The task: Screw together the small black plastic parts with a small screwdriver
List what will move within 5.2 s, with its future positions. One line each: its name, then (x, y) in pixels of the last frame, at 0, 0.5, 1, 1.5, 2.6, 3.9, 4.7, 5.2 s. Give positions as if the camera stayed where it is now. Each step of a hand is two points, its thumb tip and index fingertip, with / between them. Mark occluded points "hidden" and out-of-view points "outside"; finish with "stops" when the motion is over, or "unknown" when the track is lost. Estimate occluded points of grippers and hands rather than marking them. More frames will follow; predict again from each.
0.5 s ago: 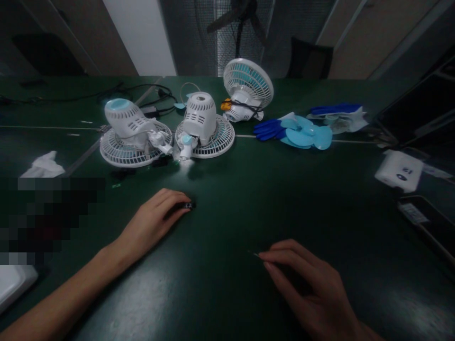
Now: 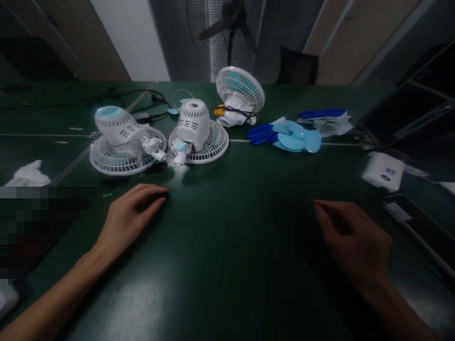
small black-handled screwdriver: (321, 207) (317, 211) (315, 211) (315, 211) (310, 218) (262, 279) (270, 266) (273, 261)
small round black plastic housing: (164, 196) (165, 198) (163, 200) (164, 200) (165, 202) (228, 270) (230, 272) (173, 200)
tiny green circuit board: hidden hidden hidden hidden (164, 200) (231, 270) (191, 222) (172, 200)
left hand: (166, 202)/(168, 193) (163, 204)/(166, 194) (155, 201)/(157, 193) (163, 205)/(163, 197) (165, 209)/(163, 198) (227, 277)/(240, 259) (221, 277)/(237, 271) (169, 207)/(174, 193)
right hand: (317, 211)/(314, 203) (314, 216)/(310, 209) (313, 218)/(309, 209) (312, 217)/(308, 209) (308, 225)/(304, 215) (268, 285)/(252, 282) (274, 270)/(261, 266) (277, 267)/(264, 259)

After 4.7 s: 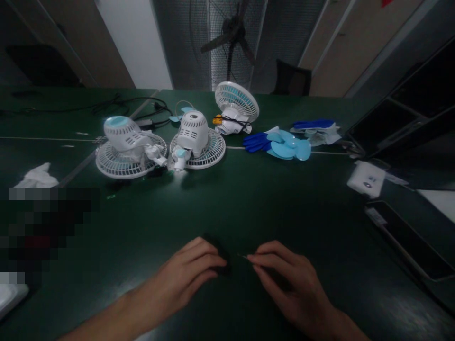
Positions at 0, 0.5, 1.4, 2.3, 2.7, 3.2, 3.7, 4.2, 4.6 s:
small black-handled screwdriver: (257, 262) (261, 258) (261, 256) (252, 265) (262, 289) (262, 300) (256, 322) (265, 316) (264, 314)
small round black plastic housing: (223, 268) (172, 203) (173, 203) (211, 250) (219, 265) (229, 292) (224, 295) (225, 314) (215, 283)
tiny green circuit board: (188, 223) (171, 203) (168, 200) (209, 250) (219, 266) (229, 294) hidden hidden hidden
left hand: (214, 273)/(229, 267) (168, 209)/(173, 196) (168, 205)/(166, 199) (210, 257)/(215, 249) (224, 277)/(227, 266) (233, 312)/(236, 294) (233, 315)/(236, 296) outside/(239, 309) (213, 297)/(220, 279)
right hand: (261, 266)/(249, 262) (264, 263)/(252, 256) (263, 261)/(252, 256) (254, 273)/(243, 265) (257, 293)/(249, 287) (258, 307)/(250, 306) (249, 328)/(240, 319) (257, 322)/(248, 313) (257, 320)/(249, 310)

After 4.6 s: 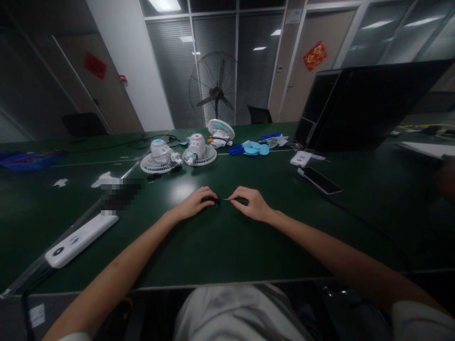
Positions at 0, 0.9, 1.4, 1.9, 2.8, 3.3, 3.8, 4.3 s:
small round black plastic housing: (215, 202) (181, 184) (181, 184) (181, 184) (218, 204) stops
tiny green circuit board: hidden (174, 184) (176, 184) (189, 190) (221, 205) stops
left hand: (214, 204)/(217, 201) (176, 187)/(173, 186) (177, 183)/(175, 183) (183, 185)/(179, 184) (219, 208)/(220, 206) stops

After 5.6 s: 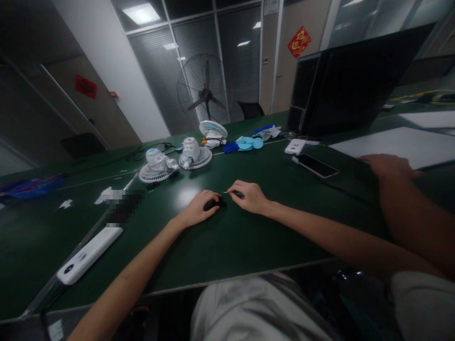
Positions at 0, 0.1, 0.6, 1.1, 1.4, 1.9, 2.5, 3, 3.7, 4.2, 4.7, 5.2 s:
small black-handled screwdriver: (234, 192) (234, 192) (233, 194) (233, 194) (233, 194) (233, 195) (233, 196) (233, 201) stops
small round black plastic housing: (218, 203) (215, 199) (184, 191) (184, 191) (184, 191) (184, 191) (196, 195) (217, 203) (218, 204) (179, 189) (175, 191) (175, 191)
tiny green circuit board: hidden hidden hidden hidden (174, 189) (179, 193) (194, 194) (218, 202) hidden hidden hidden hidden
left hand: (217, 208)/(219, 203) (212, 204)/(215, 199) (176, 192)/(179, 186) (175, 189)/(176, 187) (176, 190)/(174, 191) (181, 190)/(181, 189) (196, 197)/(196, 194) (219, 206)/(221, 203) (219, 209)/(222, 206) (179, 192)/(180, 188) (168, 190)/(169, 185) (177, 188)/(176, 185)
right hand: (230, 196)/(229, 193) (231, 195)/(228, 193) (232, 197)/(227, 195) (232, 197)/(228, 195) (231, 197)/(228, 195) (229, 199)/(229, 195) (230, 201)/(228, 197) (229, 205)/(229, 200) (229, 204)/(223, 203) stops

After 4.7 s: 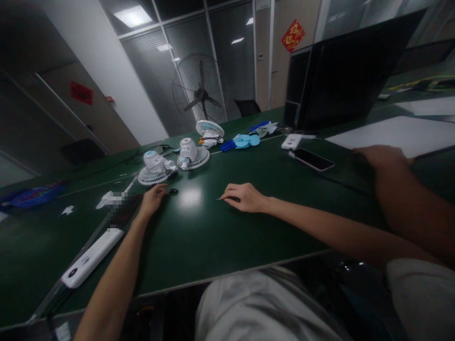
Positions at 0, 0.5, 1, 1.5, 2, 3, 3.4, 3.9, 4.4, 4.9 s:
small round black plastic housing: (173, 191) (173, 191) (173, 191) (172, 190) (202, 196) (216, 203) stops
left hand: (167, 191)/(168, 186) (175, 189)/(175, 186) (173, 191)/(176, 189) (175, 190)/(173, 186) (203, 200)/(202, 198) (218, 207)/(218, 205) (222, 209)/(221, 208) (219, 207)/(220, 206) (221, 208)/(221, 206) (223, 209)/(223, 207)

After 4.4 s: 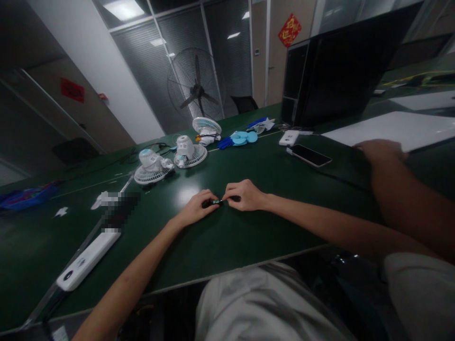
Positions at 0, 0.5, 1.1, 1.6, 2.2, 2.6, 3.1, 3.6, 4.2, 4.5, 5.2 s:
small black-handled screwdriver: (230, 198) (230, 200) (229, 200) (233, 185) (232, 187) (232, 187) (232, 188) (232, 188) (231, 189) (229, 193) (229, 195)
small round black plastic housing: (215, 203) (216, 203) (215, 200) (224, 212) (180, 191) (172, 190) (173, 190) (173, 189) (177, 190) (202, 193) (213, 195)
tiny green circuit board: (215, 202) (218, 202) (225, 209) (224, 212) hidden hidden hidden hidden hidden (201, 193) hidden
left hand: (219, 206)/(219, 204) (221, 207)/(221, 204) (218, 202)/(219, 201) (221, 217)/(226, 211) (183, 192)/(182, 189) (167, 189)/(170, 186) (168, 187)/(168, 185) (171, 190)/(170, 187) (178, 192)/(176, 189) (201, 197)/(202, 193) (212, 194)/(212, 197)
right hand: (229, 200)/(224, 201) (228, 201)/(224, 202) (228, 202)/(222, 204) (231, 185)/(225, 185) (230, 189)/(224, 189) (230, 189)/(224, 189) (230, 189)/(224, 189) (230, 190)/(224, 190) (229, 191)/(223, 191) (228, 195)/(222, 196) (228, 197)/(223, 197)

